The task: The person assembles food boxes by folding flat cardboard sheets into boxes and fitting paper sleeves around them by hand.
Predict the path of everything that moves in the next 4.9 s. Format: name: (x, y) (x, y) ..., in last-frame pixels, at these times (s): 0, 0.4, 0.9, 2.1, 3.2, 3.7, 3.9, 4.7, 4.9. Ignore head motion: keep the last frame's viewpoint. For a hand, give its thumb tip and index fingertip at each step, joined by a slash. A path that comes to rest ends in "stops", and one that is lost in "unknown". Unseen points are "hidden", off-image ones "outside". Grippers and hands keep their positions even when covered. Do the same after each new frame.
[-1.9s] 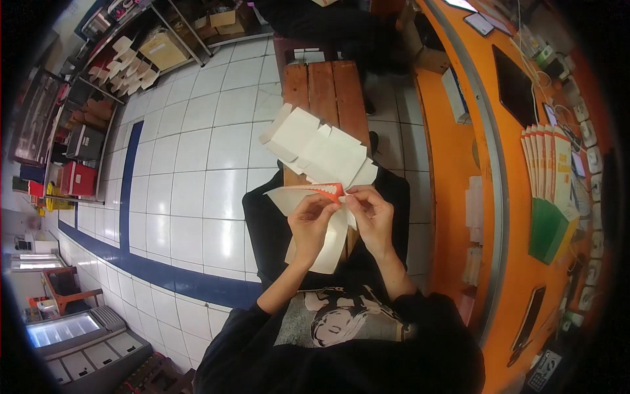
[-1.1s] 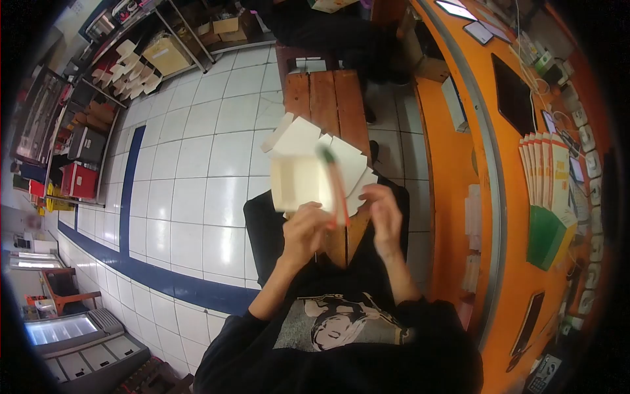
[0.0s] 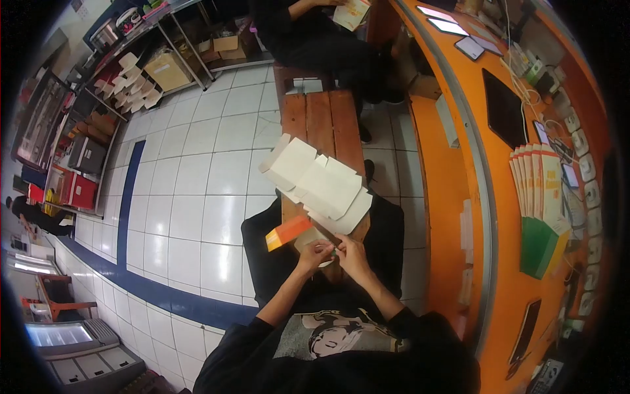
yellow, red and green cardboard food box: (305, 238) (305, 234) (299, 232) (347, 211) (330, 219) (329, 221) stops
left hand: (332, 248)/(332, 245) (330, 253)/(330, 247) (327, 252)/(327, 248) (315, 226)/(320, 224) (319, 225)/(323, 221) (315, 226)/(321, 225) stops
right hand: (336, 249)/(337, 235) (335, 249)/(339, 238) (328, 256)/(329, 247) (347, 230)/(342, 225) (352, 228)/(349, 231) (350, 230)/(347, 238) stops

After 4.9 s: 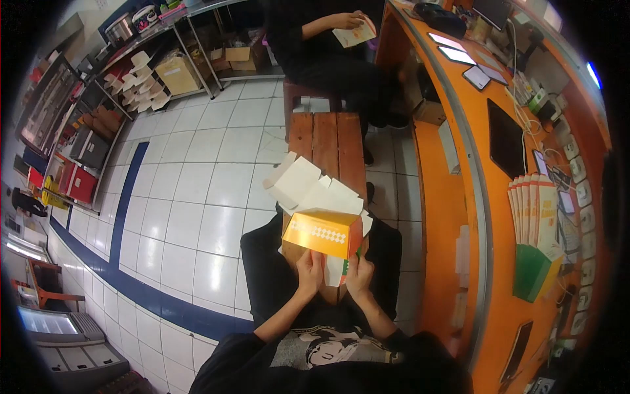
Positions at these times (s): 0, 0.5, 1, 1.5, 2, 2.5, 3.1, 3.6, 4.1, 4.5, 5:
yellow, red and green cardboard food box: (327, 243) (329, 242) (336, 240) (331, 242) (330, 242) (332, 238) (331, 238) (331, 238) (329, 238) (337, 231) (288, 196)
left hand: (316, 247)/(322, 246) (317, 248)/(323, 248) (320, 249)/(326, 249) (319, 250)/(325, 249) (319, 250)/(325, 249) (319, 249)/(326, 250) (320, 251)/(326, 251) (318, 251)/(326, 252) (318, 251)/(325, 253) (322, 241)/(328, 242) (294, 208)/(295, 207)
right hand: (351, 253)/(349, 258) (350, 252)/(347, 259) (354, 251)/(348, 258) (353, 252)/(349, 258) (353, 252)/(349, 258) (353, 249)/(348, 255) (354, 250)/(349, 255) (354, 250)/(350, 257) (353, 250)/(349, 256) (358, 242)/(353, 245) (326, 188)/(323, 194)

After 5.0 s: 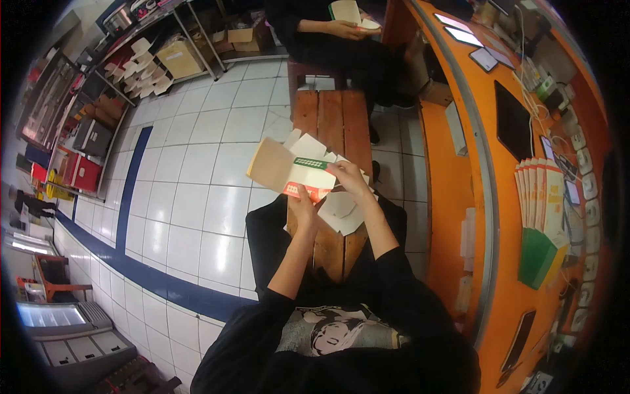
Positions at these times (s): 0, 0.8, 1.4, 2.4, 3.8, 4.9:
yellow, red and green cardboard food box: (292, 172) (294, 176) (329, 176) (329, 176) (329, 176) (334, 180)
left hand: (298, 184)/(300, 183) (306, 187)/(297, 186) (317, 83)/(314, 80) (355, 48)/(356, 44) (334, 79)/(340, 64) (328, 202)/(315, 198)
right hand: (331, 164)/(328, 169) (329, 158)/(329, 161) (368, 46)/(370, 33) (366, 41)/(365, 32) (365, 44)/(361, 37) (344, 202)/(344, 193)

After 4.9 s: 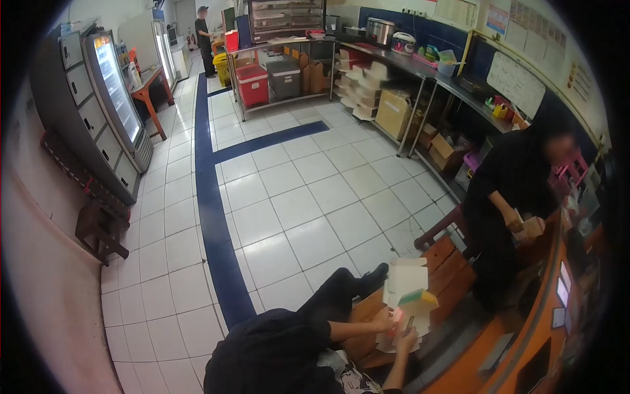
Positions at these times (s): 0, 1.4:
yellow, red and green cardboard food box: (413, 313) (426, 325)
left hand: (399, 322)/(393, 311) (424, 317)/(417, 313)
right hand: (403, 332)/(409, 327) (440, 337)/(444, 336)

